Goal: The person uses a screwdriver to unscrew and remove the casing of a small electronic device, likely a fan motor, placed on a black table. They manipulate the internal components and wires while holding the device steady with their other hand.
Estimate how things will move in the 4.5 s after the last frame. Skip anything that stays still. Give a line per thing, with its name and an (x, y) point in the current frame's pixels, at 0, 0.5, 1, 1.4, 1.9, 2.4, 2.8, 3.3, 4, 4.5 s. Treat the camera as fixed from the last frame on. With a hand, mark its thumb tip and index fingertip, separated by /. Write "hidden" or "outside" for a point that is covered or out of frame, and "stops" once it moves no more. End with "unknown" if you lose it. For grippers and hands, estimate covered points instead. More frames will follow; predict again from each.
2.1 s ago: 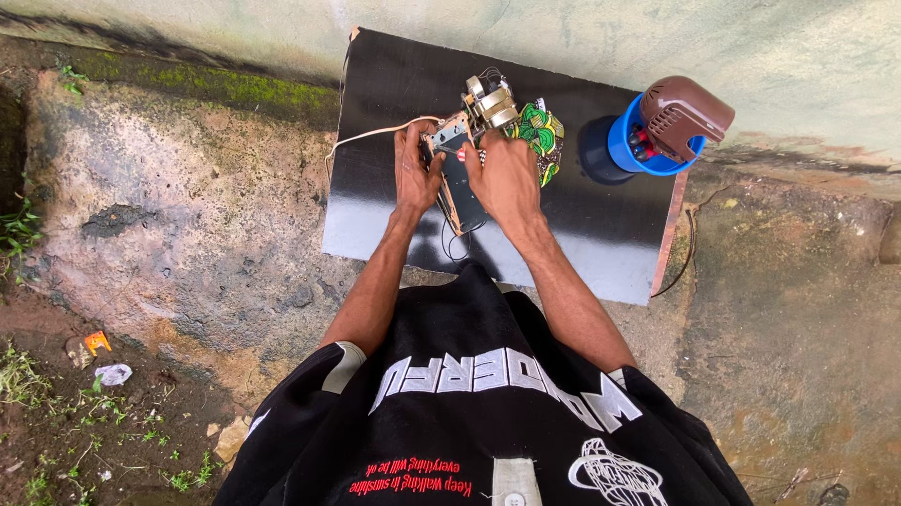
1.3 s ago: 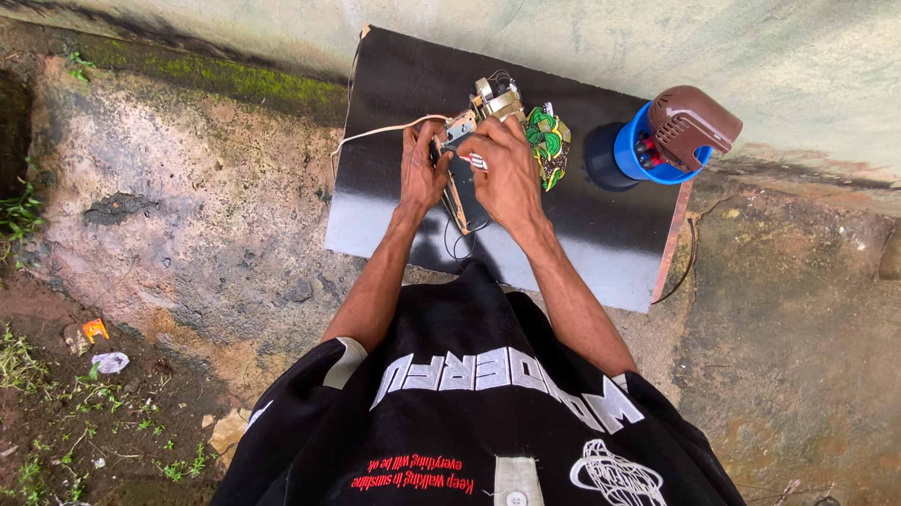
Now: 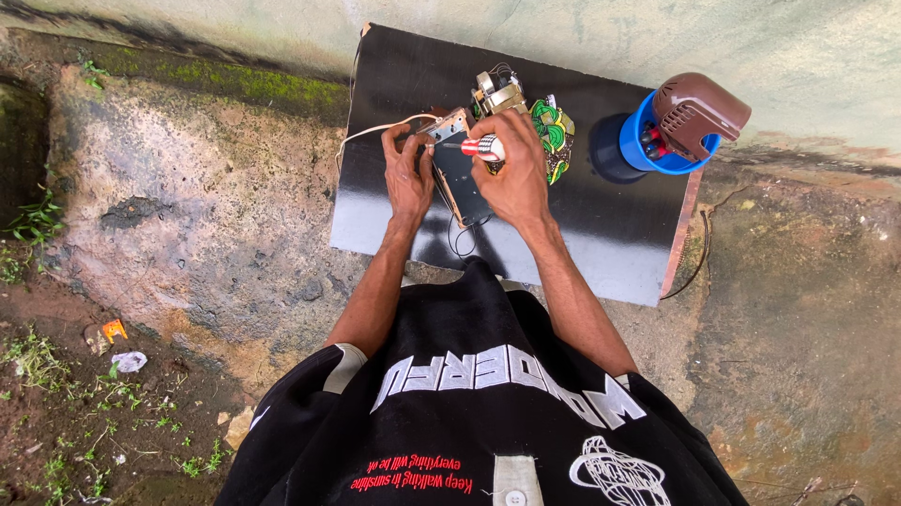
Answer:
red and white flag-pattern screwdriver: (474, 148) (490, 146) (534, 148) (578, 210) (623, 211) (607, 205) (555, 167) (481, 155) stops
left hand: (429, 147)/(429, 141) (417, 142)/(411, 150) (468, 147)/(468, 154) (560, 167)/(566, 164) (618, 137)/(622, 129) (606, 139)/(614, 133) (473, 123)/(467, 113) (439, 149)/(433, 109) (454, 144)/(443, 117) (454, 157)/(451, 113)
right hand: (477, 161)/(478, 139) (489, 150)/(496, 130) (545, 130)/(555, 121) (588, 184)/(592, 175) (642, 188)/(645, 176) (628, 179)/(626, 175) (581, 146)/(567, 159) (486, 165)/(484, 149) (486, 166)/(488, 153) (488, 165)/(492, 151)

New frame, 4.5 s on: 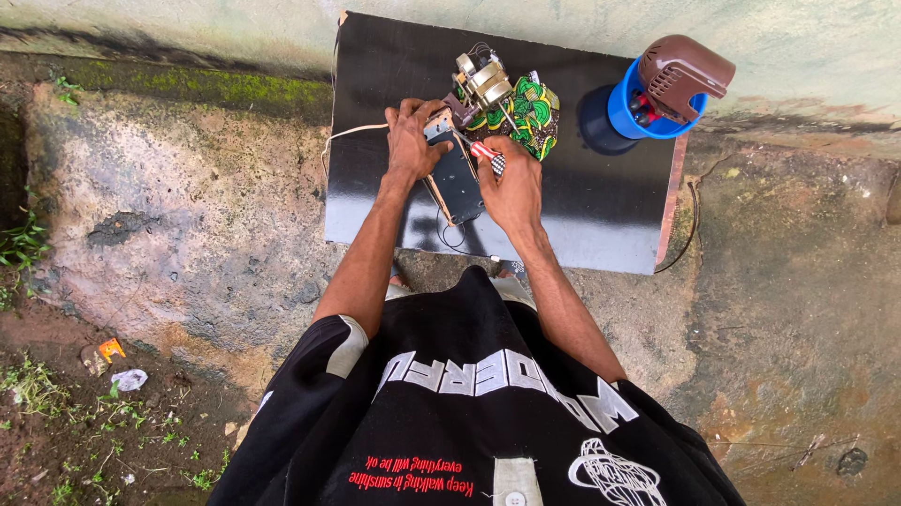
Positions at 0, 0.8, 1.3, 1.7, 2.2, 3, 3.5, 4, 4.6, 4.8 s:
right hand: (484, 156)/(487, 142) (472, 151)/(487, 148) (461, 158)/(474, 125) (471, 150)/(472, 151) (459, 157)/(465, 133) (470, 157)/(502, 149) (464, 158)/(489, 132) (477, 154)/(469, 150) (482, 152)/(467, 141) (472, 142)/(500, 148)

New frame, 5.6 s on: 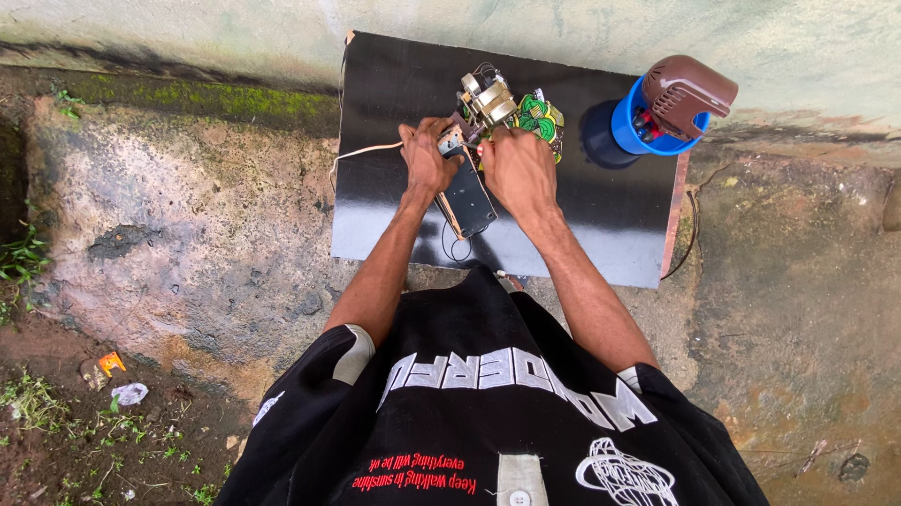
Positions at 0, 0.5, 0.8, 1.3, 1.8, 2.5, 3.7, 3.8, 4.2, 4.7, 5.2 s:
red and white flag-pattern screwdriver: (480, 152) (482, 154) (486, 154) (487, 155) (493, 156) (493, 150) (503, 152) (506, 154) (528, 137) (623, 173) (650, 168)
rectangular fan base with dark back plate: (463, 187) (464, 187) (465, 187) (463, 188) (464, 189) (468, 185) (467, 185) (467, 185) (461, 161) stops
left hand: (460, 164)/(449, 122) (459, 164)/(450, 123) (462, 164)/(451, 123) (462, 155)/(450, 126) (464, 155)/(450, 126) (466, 150)/(466, 134) (469, 149)/(457, 140) (470, 144)/(457, 140) (486, 119)/(493, 114) (589, 113)/(604, 133) (615, 96)/(622, 106)
right hand: (485, 145)/(497, 148) (487, 152)/(505, 160) (478, 170)/(485, 135) (479, 169)/(495, 138) (484, 153)/(500, 137) (490, 152)/(506, 125) (506, 152)/(516, 146) (507, 153)/(516, 147) (540, 151)/(537, 137) (620, 164)/(618, 153) (649, 158)/(646, 145)

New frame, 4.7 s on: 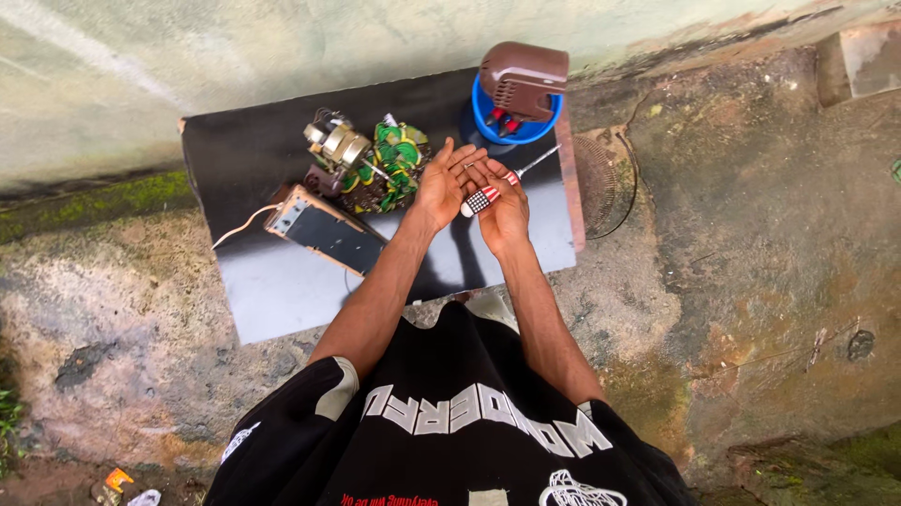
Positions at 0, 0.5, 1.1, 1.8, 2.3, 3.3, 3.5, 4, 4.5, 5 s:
red and white flag-pattern screwdriver: (503, 183) (524, 172) (348, 212) (315, 218) (339, 233) (334, 223) (329, 218) (336, 244) (338, 242) (363, 259)
rectangular fan base with dark back plate: (327, 232) (327, 232) (317, 265) (303, 274) (298, 278) (298, 282) (292, 286) (289, 301) stops
flat silver metal bracket with keyhole: (289, 214) (289, 214) (262, 243) (270, 242) (263, 247) (264, 248) (247, 255) (275, 235) (266, 221) (245, 217)
left hand: (446, 139)/(474, 147) (466, 113)/(483, 113) (287, 231)/(265, 220) (291, 243)/(273, 228) (289, 239)/(270, 229) (290, 238)/(280, 233) (271, 235)/(264, 232) (298, 231)/(295, 221) (275, 224)/(276, 208) (255, 217)/(259, 207)
right hand: (496, 176)/(491, 165) (518, 164)/(513, 151) (325, 226)/(325, 216) (304, 230)/(294, 203) (339, 237)/(341, 233) (340, 229)/(335, 231) (336, 221)/(335, 226) (298, 205)/(299, 208) (313, 198)/(311, 199) (285, 231)/(289, 227)

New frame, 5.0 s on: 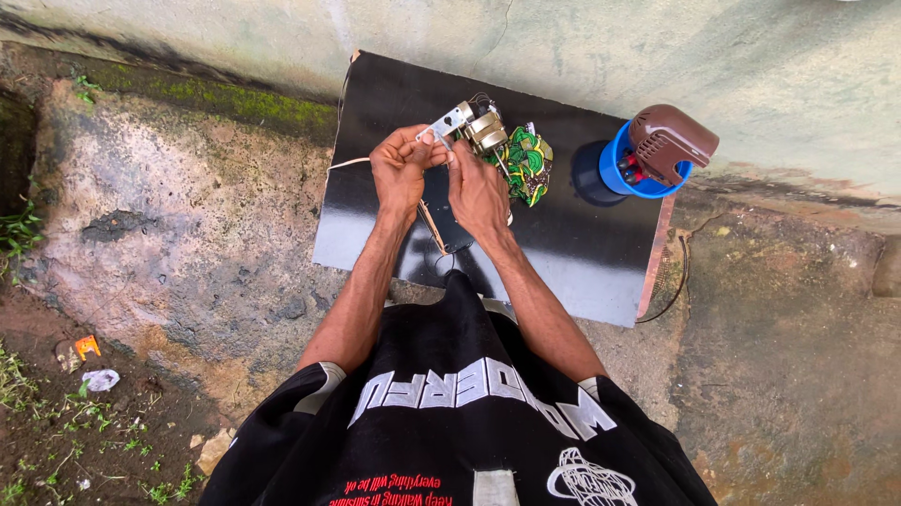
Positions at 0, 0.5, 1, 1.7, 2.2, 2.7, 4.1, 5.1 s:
right hand: (452, 156)/(454, 155) (456, 150)/(461, 156) (458, 150)/(461, 149) (478, 145)/(475, 145) (468, 150)/(468, 155) (483, 145)/(481, 153) (463, 148)/(467, 149) (463, 152)/(467, 152)

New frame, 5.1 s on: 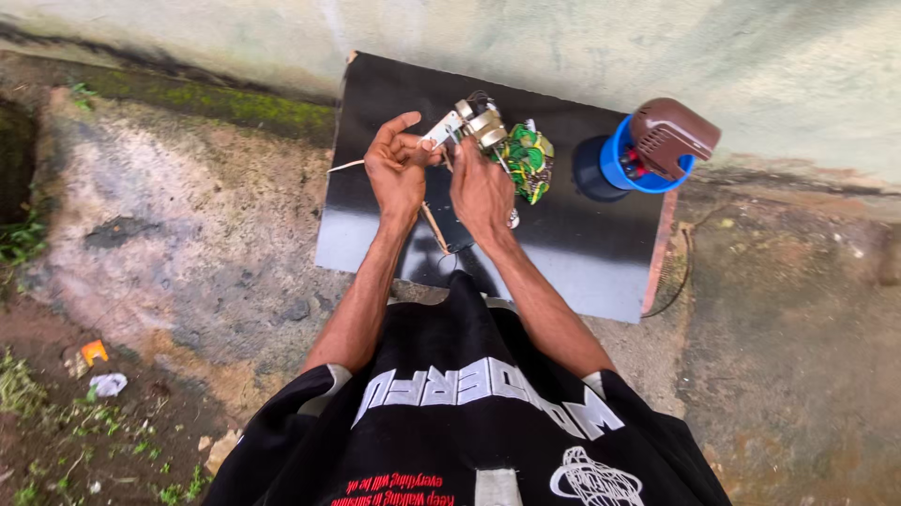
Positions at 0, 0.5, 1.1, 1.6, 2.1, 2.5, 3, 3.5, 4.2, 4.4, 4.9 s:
red and white flag-pattern screwdriver: (511, 216) (516, 214) (520, 213) (523, 212) (501, 209) (571, 231) (605, 226) (583, 218) (454, 184) (468, 210) (476, 207)
rectangular fan base with dark back plate: (443, 207) (443, 207) (443, 207) (443, 207) (443, 207) (443, 207) (443, 207) (443, 207) (430, 190) (427, 185) (425, 179)
flat silver metal bracket with keyhole: (442, 129) (445, 132) (436, 135) (442, 131) (481, 137) (597, 168) (642, 186) hidden hidden hidden hidden
left hand: (430, 141)/(415, 116) (430, 143)/(417, 118) (422, 142)/(410, 121) (427, 137)/(417, 118) (463, 140)/(462, 125) (527, 183)/(529, 159) (541, 192)/(545, 176) (406, 167)/(400, 162) (414, 177)/(390, 150) (404, 162)/(384, 139) (410, 164)/(405, 162)
right hand: (459, 150)/(463, 150) (461, 150)/(464, 149) (478, 134)/(476, 137) (467, 150)/(472, 150) (517, 134)/(500, 144) (605, 183)/(599, 187) (641, 196)/(635, 194) (614, 177)/(618, 173) (426, 189)/(441, 154) (443, 178)/(450, 169) (469, 187)/(471, 169)

